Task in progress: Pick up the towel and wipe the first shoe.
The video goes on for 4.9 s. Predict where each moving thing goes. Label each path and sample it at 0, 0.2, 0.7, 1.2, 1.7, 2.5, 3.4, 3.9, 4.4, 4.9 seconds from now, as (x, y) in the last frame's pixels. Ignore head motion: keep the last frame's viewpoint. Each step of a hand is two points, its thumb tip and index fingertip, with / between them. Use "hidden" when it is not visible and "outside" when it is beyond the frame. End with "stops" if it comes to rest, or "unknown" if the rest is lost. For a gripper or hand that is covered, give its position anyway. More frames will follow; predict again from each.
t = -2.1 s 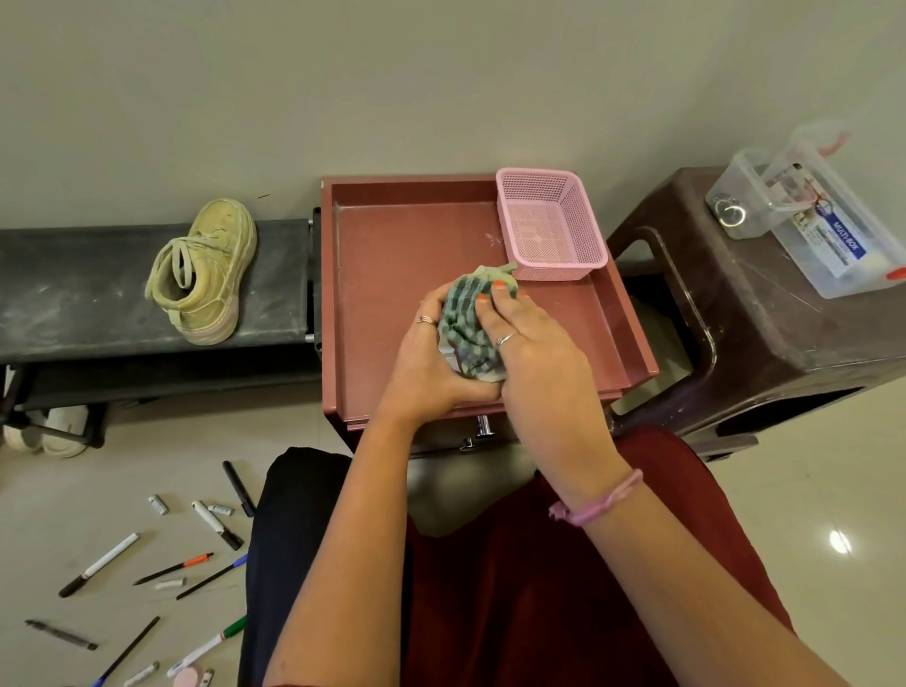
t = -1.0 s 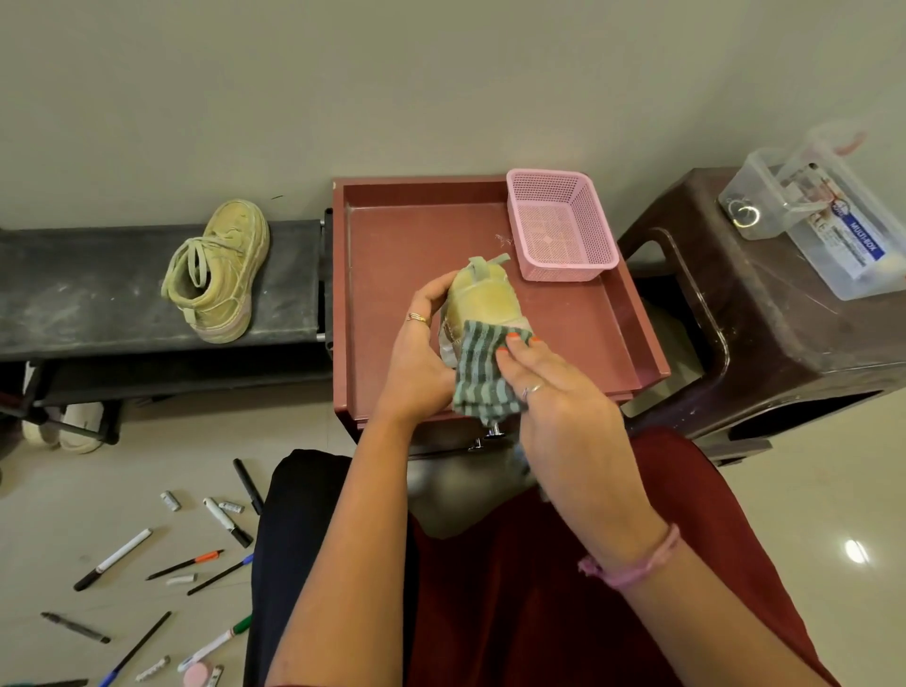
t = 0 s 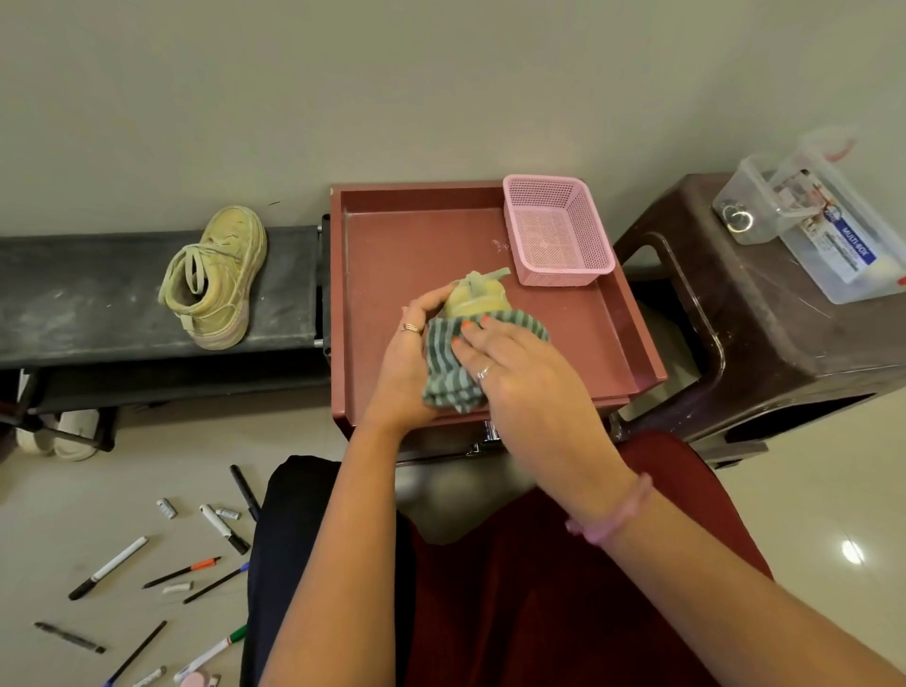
pale yellow sneaker: (478, 314) (482, 322) (496, 346) (501, 331) (495, 356) (476, 314) (448, 317) (439, 333) (455, 357) (459, 344)
green checked towel: (466, 360) (487, 403) (493, 302) (495, 376) (494, 325) (474, 334) (457, 384) (439, 410) (523, 392) (457, 407)
left hand: (490, 367)/(461, 296) (498, 380)/(462, 297) (519, 401)/(490, 306) (517, 396)/(492, 302) (524, 409)/(505, 310) (502, 383)/(466, 292) (466, 381)/(415, 289) (448, 384)/(397, 316) (464, 414)/(421, 328) (454, 394)/(415, 327)
right hand: (486, 376)/(473, 353) (525, 394)/(489, 369) (520, 314)/(489, 284) (525, 386)/(502, 360) (512, 361)/(500, 299) (505, 380)/(478, 332) (478, 421)/(451, 370) (455, 433)/(434, 384) (533, 398)/(513, 354) (476, 420)/(449, 387)

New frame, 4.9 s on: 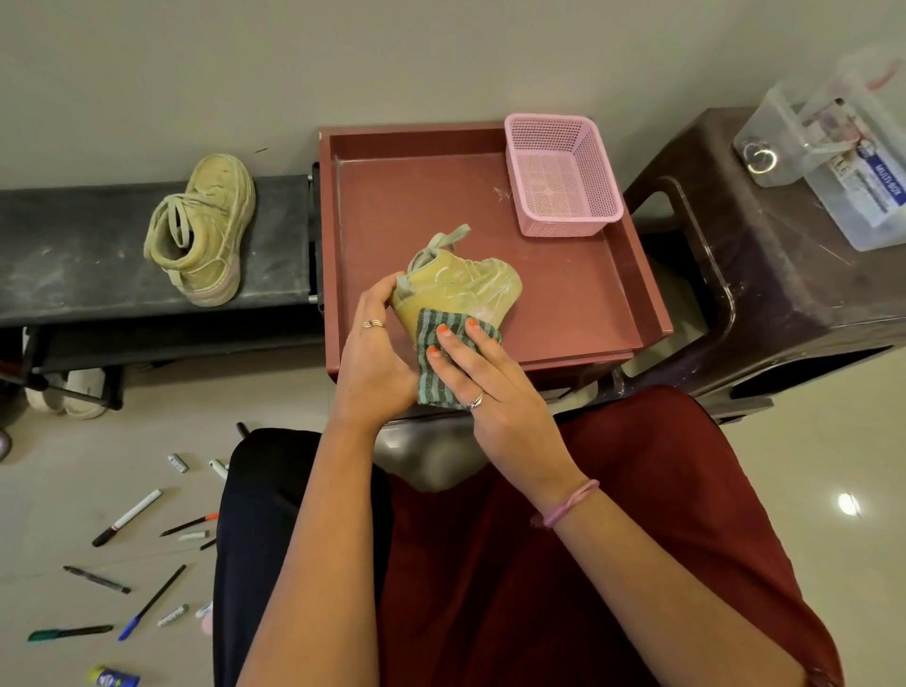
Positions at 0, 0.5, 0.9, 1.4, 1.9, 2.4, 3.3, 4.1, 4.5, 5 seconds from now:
pale yellow sneaker: (453, 295) (447, 297) (443, 307) (442, 313) (440, 309) (433, 310) (436, 304) (449, 305) (447, 303) (462, 306)
green checked towel: (450, 360) (446, 342) (451, 308) (454, 296) (438, 286) (441, 273) (446, 309) (450, 335) (449, 349) (446, 366)
left hand: (449, 348)/(407, 278) (446, 357)/(397, 280) (452, 375)/(403, 284) (452, 380)/(408, 288) (452, 379)/(404, 289) (457, 374)/(405, 288) (453, 369)/(400, 285) (452, 375)/(403, 296) (446, 375)/(394, 288) (457, 360)/(406, 293)
right hand: (470, 374)/(443, 339) (479, 374)/(445, 323) (490, 323)/(456, 277) (486, 306)/(457, 256) (465, 311)/(435, 270) (478, 285)/(450, 248) (475, 322)/(452, 263) (483, 353)/(454, 290) (489, 364)/(459, 302) (466, 395)/(433, 345)

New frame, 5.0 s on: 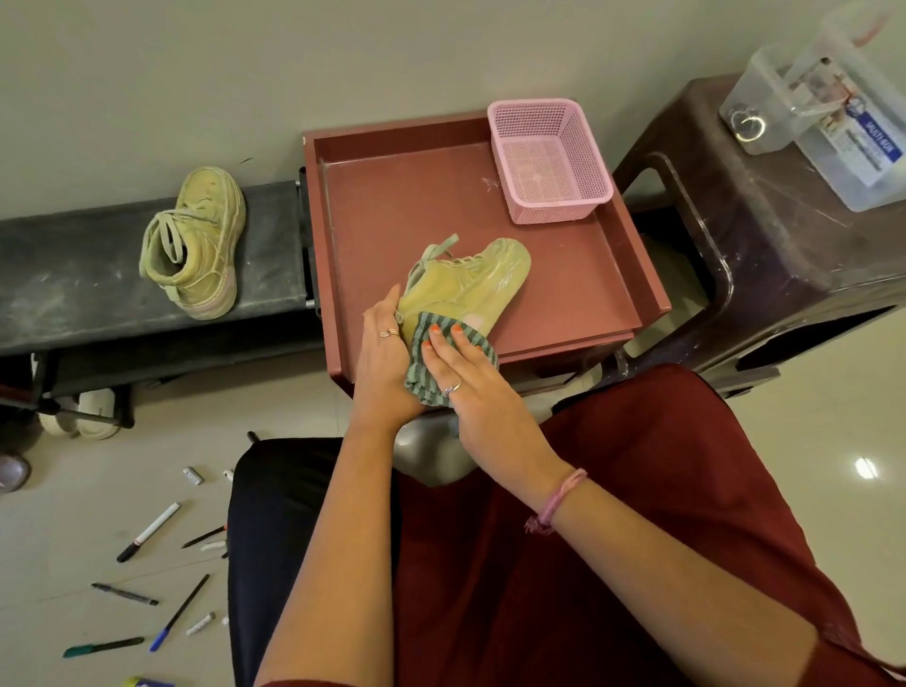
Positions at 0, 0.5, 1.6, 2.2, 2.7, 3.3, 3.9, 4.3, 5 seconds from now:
pale yellow sneaker: (456, 299) (458, 312) (466, 322) (467, 318) (468, 319) (469, 325) stops
green checked towel: (444, 360) (469, 321) (540, 305) (504, 311) (496, 320) (455, 308) (446, 330) (461, 333) (451, 302)
left hand: (455, 353)/(399, 290) (451, 388)/(405, 294) (457, 385)/(420, 303) (455, 386)/(418, 303) (456, 386)/(427, 301) (459, 397)/(426, 310) stops
right hand: (466, 387)/(430, 340) (501, 355)/(465, 295) (543, 324)/(526, 264) (523, 339)/(506, 286) (510, 362)/(502, 290) (471, 336)/(465, 276) (475, 344)/(470, 287) (486, 349)/(472, 287) (477, 315)/(464, 258)

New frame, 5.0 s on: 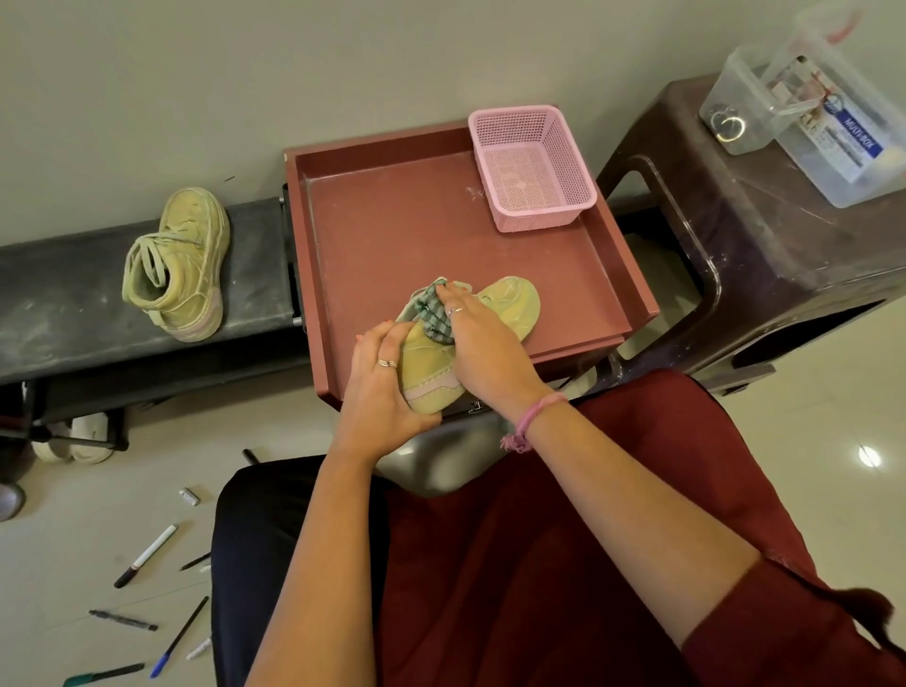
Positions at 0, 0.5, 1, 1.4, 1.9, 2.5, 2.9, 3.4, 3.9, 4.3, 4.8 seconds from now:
green checked towel: (435, 317) (521, 323) (521, 318) (491, 324) (455, 363) (515, 326) (417, 348) (515, 312) (483, 344) (499, 315) (516, 321)
left hand: (446, 415)/(412, 323) (439, 414)/(411, 327) (436, 408)/(407, 323) (437, 408)/(407, 322) (427, 409)/(397, 327) (424, 388)/(385, 297) (424, 369)/(393, 309) (424, 392)/(401, 313) (426, 388)/(403, 315) stops
right hand: (461, 329)/(446, 272) (518, 343)/(509, 279) (526, 344)/(522, 279) (513, 345)/(516, 283) (482, 382)/(475, 320) (533, 355)/(534, 287) (424, 377)/(413, 312) (532, 322)/(514, 270) (495, 378)/(473, 328) (516, 331)/(494, 280) (543, 312)/(513, 269)

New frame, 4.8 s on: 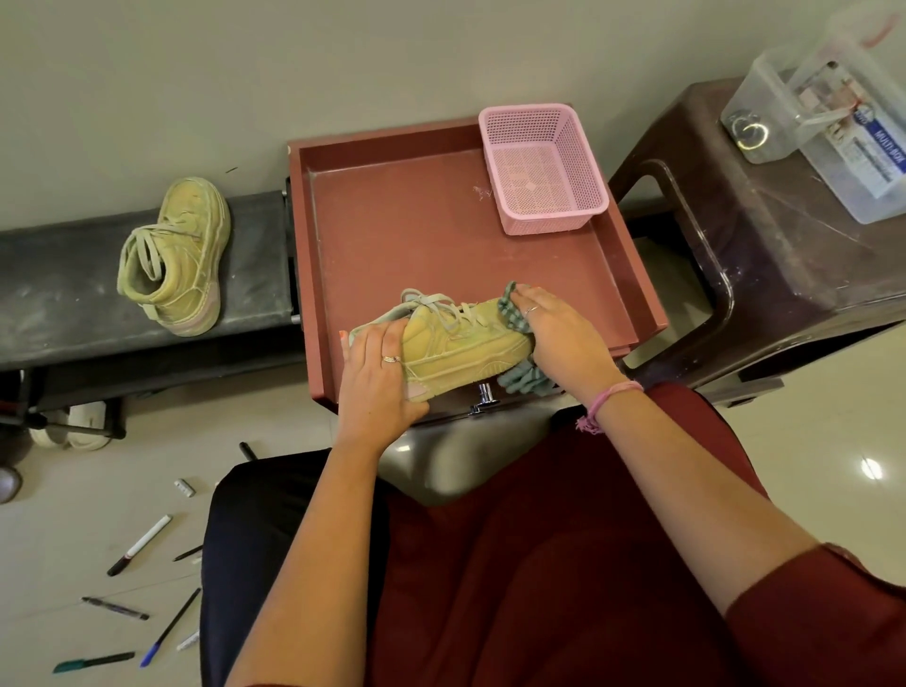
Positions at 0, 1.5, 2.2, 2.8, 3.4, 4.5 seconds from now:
green checked towel: (520, 330) (497, 346) (444, 377) (434, 369) (448, 370) (496, 336)
left hand: (425, 397)/(407, 321) (426, 398)/(404, 320) (437, 377)/(408, 317) (449, 385)/(412, 320) (445, 388)/(414, 333) (439, 389)/(425, 338)
right hand: (548, 321)/(518, 276) (532, 372)/(521, 320) (461, 406)/(453, 353) (459, 399)/(440, 344) (475, 383)/(466, 333) (526, 339)/(500, 299)

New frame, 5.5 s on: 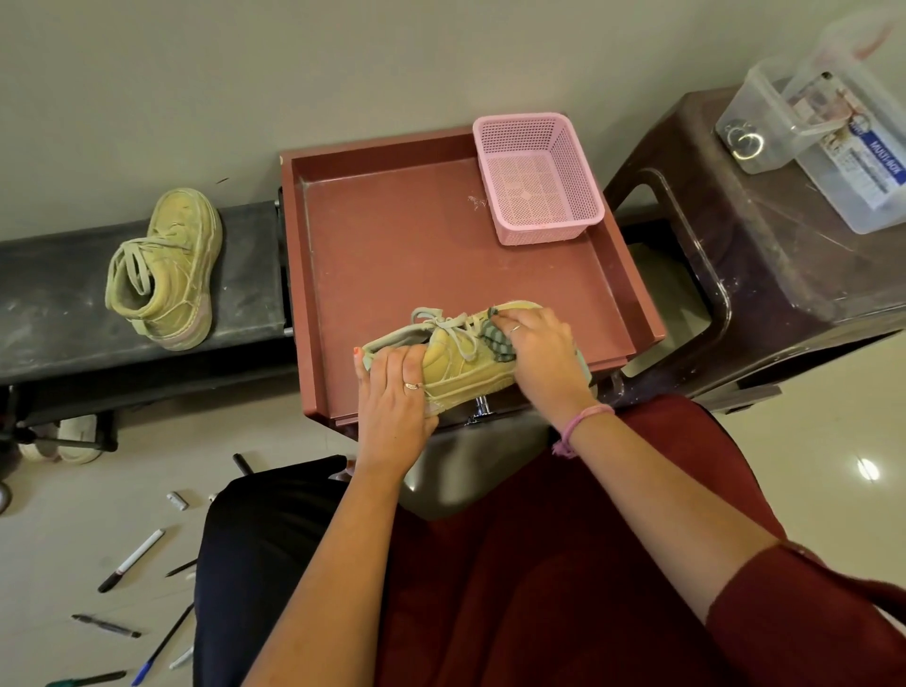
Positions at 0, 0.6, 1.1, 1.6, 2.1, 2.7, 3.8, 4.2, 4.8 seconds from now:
green checked towel: (507, 340) (514, 344) (523, 358) (533, 351) (544, 360) (540, 349) (476, 362) (460, 370) (528, 341)
right hand: (520, 355)/(493, 322) (527, 360)/(505, 327) (552, 375)/(532, 327) (552, 360)/(540, 321) (562, 386)/(548, 332) (554, 361)/(551, 303) (501, 390)/(489, 340) (473, 391)/(460, 325) (551, 370)/(531, 309)

